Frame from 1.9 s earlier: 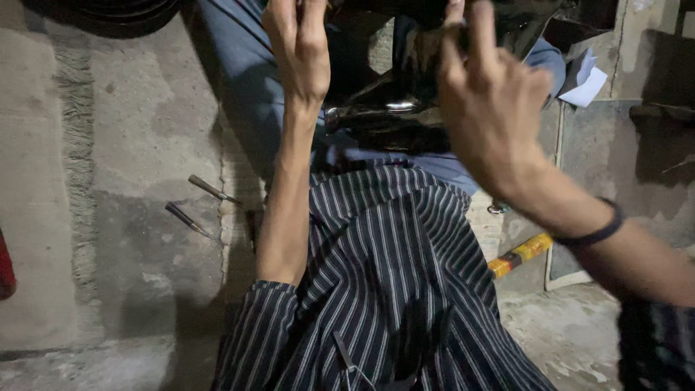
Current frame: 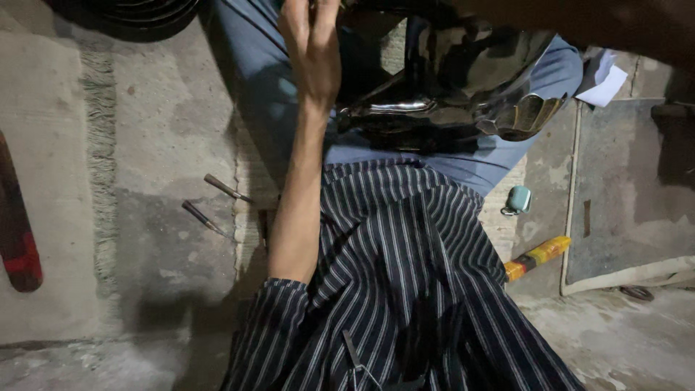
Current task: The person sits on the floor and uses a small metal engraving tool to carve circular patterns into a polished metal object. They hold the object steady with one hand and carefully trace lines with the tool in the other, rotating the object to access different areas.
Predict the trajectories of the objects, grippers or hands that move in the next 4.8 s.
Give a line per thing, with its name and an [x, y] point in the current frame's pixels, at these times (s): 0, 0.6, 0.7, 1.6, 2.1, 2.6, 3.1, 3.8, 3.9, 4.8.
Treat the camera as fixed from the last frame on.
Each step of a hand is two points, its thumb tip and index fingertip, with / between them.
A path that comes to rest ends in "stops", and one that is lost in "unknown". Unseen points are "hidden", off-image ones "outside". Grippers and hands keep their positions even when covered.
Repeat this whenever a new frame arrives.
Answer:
polished dark metal animal figurine: [456, 65] [455, 62] [450, 62] [412, 13] [429, 28] [463, 60] [469, 67] [480, 65] [479, 66] [471, 82]
metal divider compass: hidden hidden hidden [486, 137] [499, 147] [533, 128] [552, 121] [570, 94] [569, 90] [498, 118]
left hand: outside/[328, 3] outside/[336, 19] outside/[336, 18] [254, 94]/[254, 85] [326, 113]/[320, 92] [354, 129]/[360, 109] [374, 134]/[381, 124] [401, 130]/[399, 129] [403, 131]/[401, 129] [390, 134]/[390, 130]

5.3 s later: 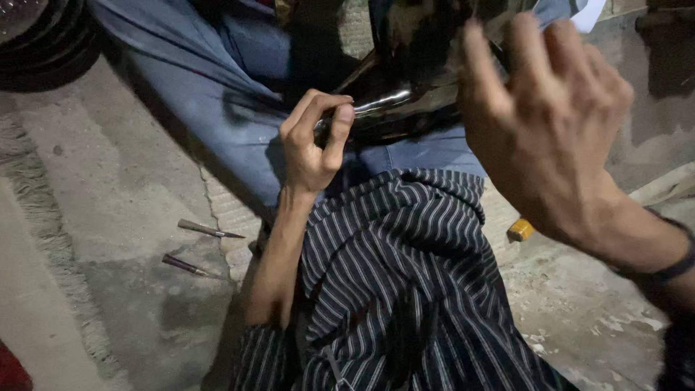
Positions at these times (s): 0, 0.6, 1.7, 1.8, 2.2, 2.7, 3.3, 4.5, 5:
polished dark metal animal figurine: [424, 22] [417, 26] [411, 34] [413, 23] [415, 9] [413, 9] [384, 18] [382, 38] [385, 42]
metal divider compass: [500, 60] [472, 65] hidden hidden hidden [477, 68] [465, 150] [432, 134] [432, 130]
left hand: [347, 105]/[348, 102] [343, 107]/[342, 102] [341, 113]/[340, 106] [337, 115]/[337, 108] [327, 120]/[326, 114] [322, 115]/[323, 111] [298, 122]/[289, 109] [396, 102]/[323, 59] [398, 92]/[327, 57]
right hand: [494, 71]/[499, 39] [481, 76]/[487, 41] [495, 67]/[487, 32] [474, 68]/[471, 36] [447, 70]/[464, 64] [464, 71]/[502, 53] [491, 132]/[473, 117] [413, 140]/[442, 117] [412, 128]/[439, 111]

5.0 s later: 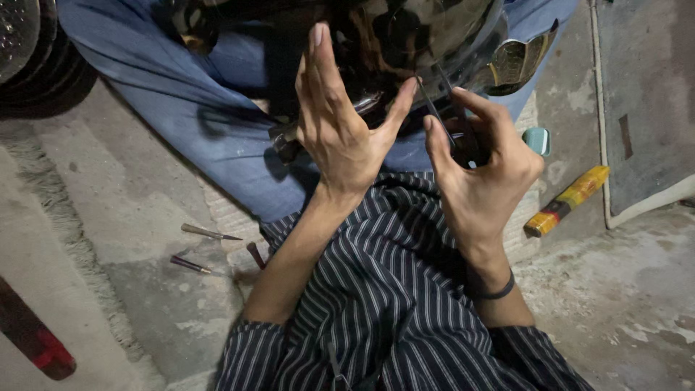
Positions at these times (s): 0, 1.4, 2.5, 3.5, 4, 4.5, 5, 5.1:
polished dark metal animal figurine: [391, 22] [410, 38] [396, 51] [390, 56] [392, 41] [387, 41] [355, 17] [355, 17]
metal divider compass: [451, 117] hidden [436, 123] [423, 133] [465, 94] [466, 103] [435, 158] [426, 157]
left hand: [413, 75]/[321, 46] [344, 84]/[343, 39] [333, 95]/[329, 46] [329, 98]/[326, 42] [329, 95]/[327, 40] [319, 85]/[315, 40] [357, 122]/[271, 56] [373, 127]/[269, 57]
right hand: [429, 115]/[458, 95] [444, 103]/[451, 79] [429, 122]/[450, 86] [417, 118]/[434, 87] [495, 83]/[470, 55] [486, 109]/[486, 96] [419, 162]/[439, 133] [415, 158]/[431, 130]

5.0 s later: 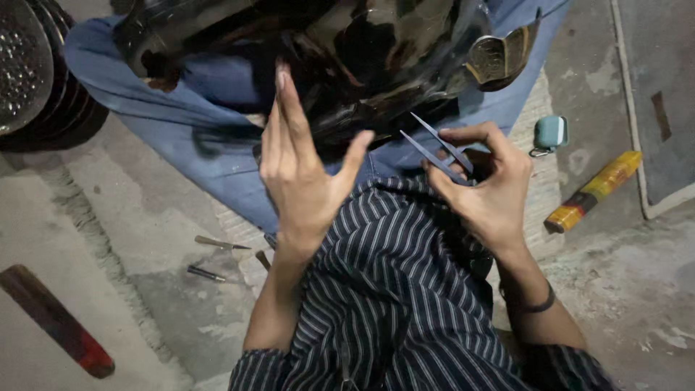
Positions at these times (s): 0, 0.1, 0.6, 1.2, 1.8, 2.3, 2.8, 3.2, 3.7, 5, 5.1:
polished dark metal animal figurine: [353, 30] [353, 30] [357, 27] [371, 20] [395, 10] [393, 14] [385, 26] [381, 33] [386, 31] [390, 22] [389, 21]
metal divider compass: [445, 155] [436, 155] [439, 138] [446, 116] [434, 95] [420, 116] [415, 129] [405, 132] [434, 128] hidden hidden
left hand: [364, 127]/[277, 76] [381, 130]/[275, 78] [392, 107]/[285, 78] [400, 105]/[311, 59] [373, 99]/[362, 83] [371, 98]/[361, 84] [360, 105]/[348, 92] [357, 105]/[346, 92] [363, 101]/[352, 90] stops
right hand: [429, 160]/[447, 131] [425, 156]/[438, 128] [417, 143]/[439, 115] [424, 120]/[452, 95] [433, 102]/[454, 97] [417, 140]/[422, 126] [408, 134]/[421, 107] [400, 134]/[414, 108] [429, 134]/[422, 102] [447, 116]/[432, 91] [448, 118]/[434, 93]

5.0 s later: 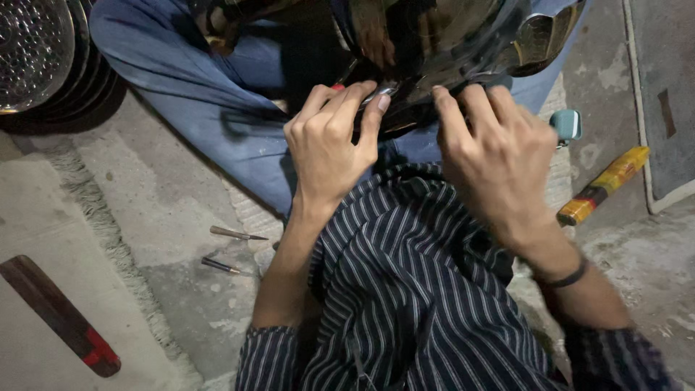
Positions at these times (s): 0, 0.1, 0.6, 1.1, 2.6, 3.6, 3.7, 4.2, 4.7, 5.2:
polished dark metal animal figurine: [407, 20] [406, 19] [409, 16] [407, 11] outside outside outside [296, 50] outside outside
metal divider compass: hidden hidden [433, 85] [446, 118] [511, 100] [497, 84] [488, 83] [504, 60] outside [232, 203]
left hand: [383, 97]/[371, 85] [383, 97]/[371, 86] [383, 96]/[371, 85] [382, 95]/[371, 84] [277, 97]/[276, 99] [259, 96]/[256, 111] [255, 104]/[254, 118] [261, 137]/[262, 143] [213, 136]/[222, 129] outside
right hand: [459, 112]/[446, 88] [461, 114]/[448, 89] [452, 103]/[450, 75] [435, 116]/[453, 97] [496, 96]/[515, 81] [470, 92]/[485, 48] [468, 89]/[475, 52] [502, 43]/[497, 24] outside [258, 219]/[215, 175]

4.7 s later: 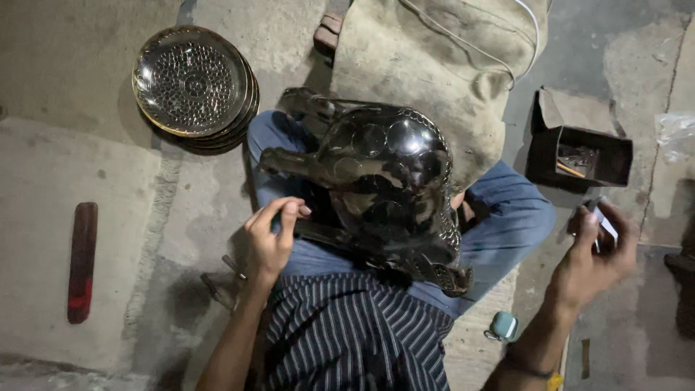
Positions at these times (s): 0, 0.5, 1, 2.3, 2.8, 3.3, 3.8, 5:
polished dark metal animal figurine: [380, 182] [380, 182] [380, 182] [380, 182] [380, 182] [380, 182] [380, 182] [384, 199]
metal divider compass: [592, 223] [298, 267] [256, 165] hidden hidden hidden hidden hidden
engraving chisel with brown handle: hidden [270, 306] [270, 306] [239, 285] [265, 212] [358, 211] [367, 217] [496, 171]
left hand: [293, 204]/[299, 200] [139, 233]/[118, 179] [258, 177]/[246, 156] [244, 276]/[234, 273] [252, 199]/[262, 177] [350, 194]/[340, 167] [354, 201]/[355, 171] [315, 166]/[315, 156]
right hand: [592, 219]/[601, 211] [307, 286]/[298, 247] [410, 258]/[399, 257] [533, 237]/[536, 226] [504, 218]/[511, 211] [453, 217]/[457, 216] [460, 235]/[469, 229] [515, 164]/[528, 157]

